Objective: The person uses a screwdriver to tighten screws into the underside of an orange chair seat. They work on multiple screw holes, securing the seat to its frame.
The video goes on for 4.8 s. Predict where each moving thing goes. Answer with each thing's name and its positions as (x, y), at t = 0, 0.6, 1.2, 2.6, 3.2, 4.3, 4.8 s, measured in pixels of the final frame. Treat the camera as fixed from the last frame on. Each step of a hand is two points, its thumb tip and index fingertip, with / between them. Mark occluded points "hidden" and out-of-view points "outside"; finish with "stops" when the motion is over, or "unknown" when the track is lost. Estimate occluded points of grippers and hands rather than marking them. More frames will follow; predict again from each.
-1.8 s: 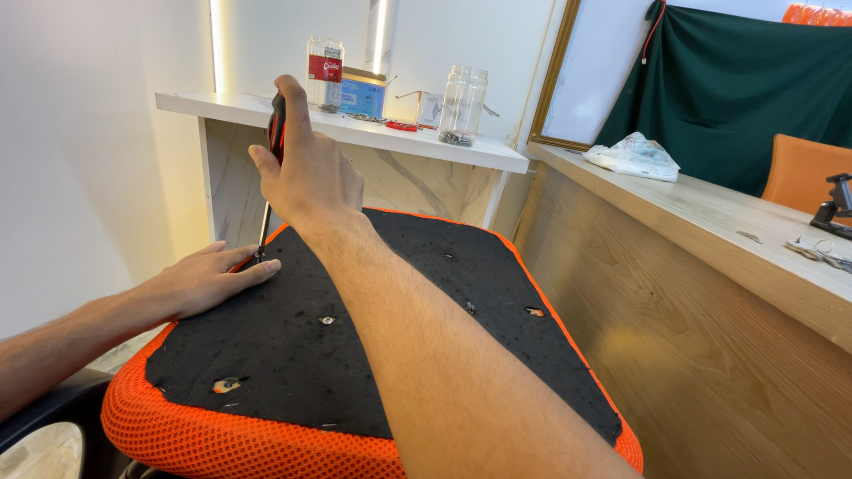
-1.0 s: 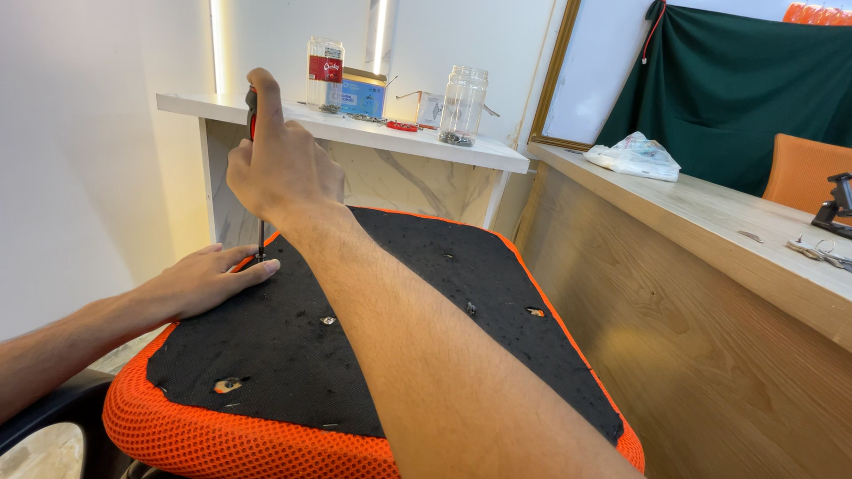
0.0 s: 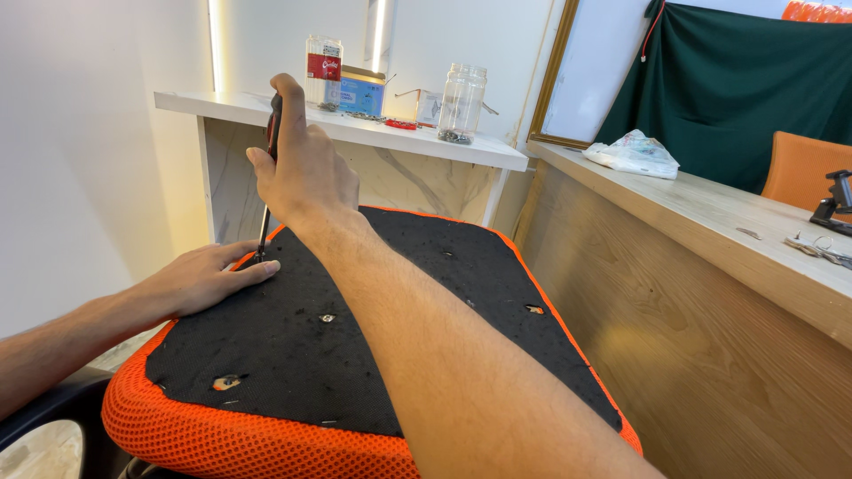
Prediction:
red and black screwdriver: (270, 157) (250, 154) (263, 153) (255, 152) (268, 150) (288, 156) (281, 156)
right hand: (259, 157)/(283, 84) (243, 149)/(250, 65) (256, 150)/(271, 61) (243, 143)/(253, 74) (258, 152)/(269, 78) (278, 147)/(305, 80) (264, 144)/(290, 83)

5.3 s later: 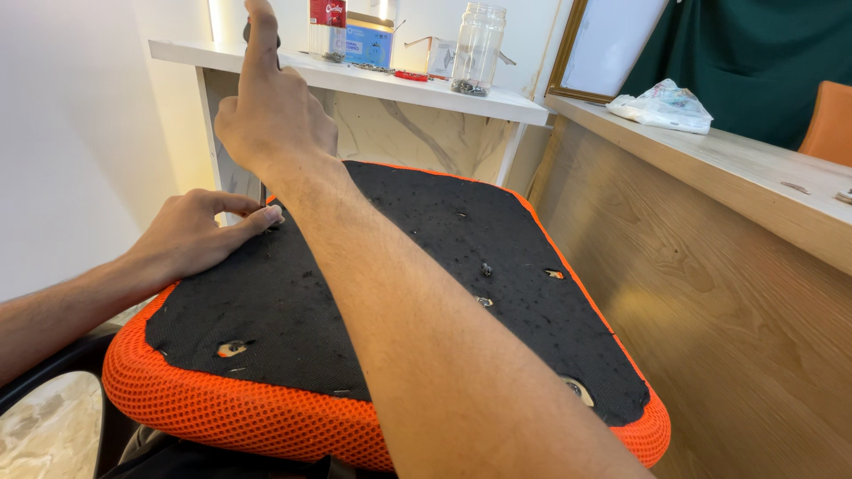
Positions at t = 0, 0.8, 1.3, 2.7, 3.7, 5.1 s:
left hand: (272, 216)/(263, 220) (273, 224)/(262, 225) (266, 224)/(249, 213) (268, 224)/(242, 212) (266, 227)/(254, 202) (267, 226)/(258, 220)
right hand: (238, 102)/outside (233, 109)/(236, 1) (228, 107)/(251, 11) (233, 108)/(256, 17) (250, 104)/outside (265, 108)/(283, 6)

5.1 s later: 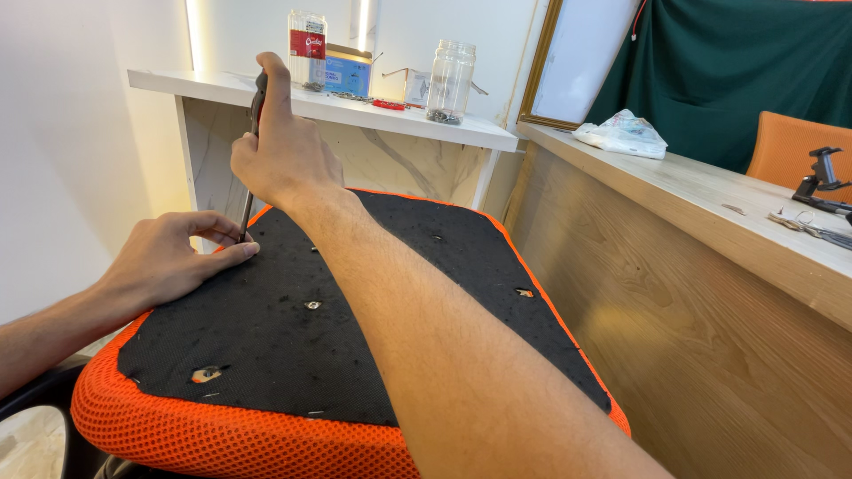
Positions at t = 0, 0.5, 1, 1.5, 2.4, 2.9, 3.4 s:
red and black screwdriver: (254, 138) (236, 137) (210, 132) (233, 136) stops
right hand: (251, 141)/(268, 49) (219, 144)/(238, 60) (192, 134)/(196, 39) (214, 141)/(225, 44) (223, 148)/(230, 44) (231, 141)/(234, 44) (212, 147)/(233, 56)

